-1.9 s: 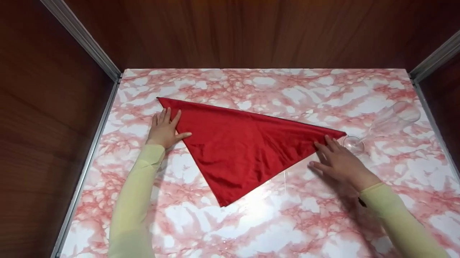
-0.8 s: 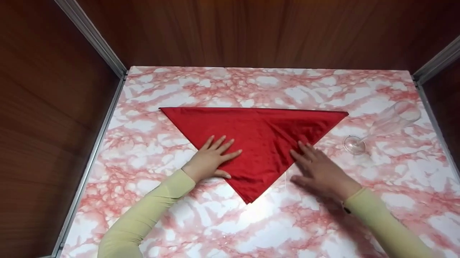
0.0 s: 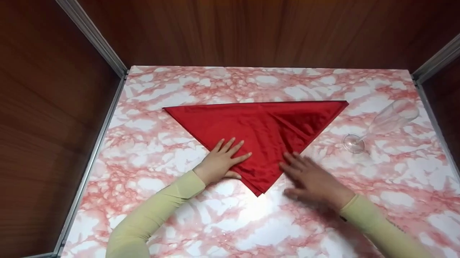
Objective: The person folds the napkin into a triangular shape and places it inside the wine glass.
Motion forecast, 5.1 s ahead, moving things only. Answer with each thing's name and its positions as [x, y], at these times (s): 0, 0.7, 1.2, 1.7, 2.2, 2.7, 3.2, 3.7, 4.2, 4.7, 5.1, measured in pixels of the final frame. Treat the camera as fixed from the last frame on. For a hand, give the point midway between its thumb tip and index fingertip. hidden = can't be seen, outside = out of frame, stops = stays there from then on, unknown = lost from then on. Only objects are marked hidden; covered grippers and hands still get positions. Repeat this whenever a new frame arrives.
right hand: [286, 175] [267, 201] [266, 199] [264, 194] [313, 126] [318, 121] [321, 119] [301, 137] [278, 173] [268, 191] [268, 185]

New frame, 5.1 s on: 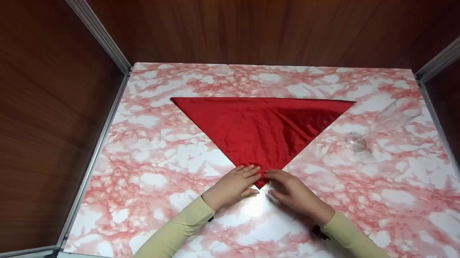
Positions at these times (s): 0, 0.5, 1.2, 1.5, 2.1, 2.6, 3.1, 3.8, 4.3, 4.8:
right hand: [270, 181] [269, 180] [266, 181] [265, 181] [265, 180] [263, 179] [264, 174] [264, 177] [265, 175] [266, 171]

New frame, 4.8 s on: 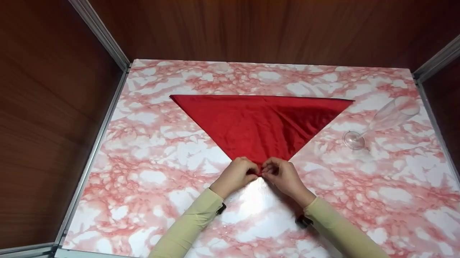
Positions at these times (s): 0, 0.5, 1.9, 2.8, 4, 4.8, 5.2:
left hand: [262, 174] [261, 171] [260, 167] [264, 167] [264, 165] [263, 160] [261, 159]

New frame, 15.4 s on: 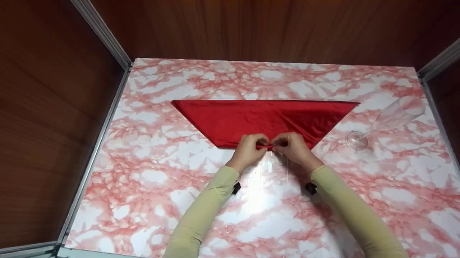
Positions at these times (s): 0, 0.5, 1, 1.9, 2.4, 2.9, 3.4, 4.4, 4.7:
right hand: [275, 144] [275, 142] [274, 141] [276, 137] [277, 137] [278, 136] stops

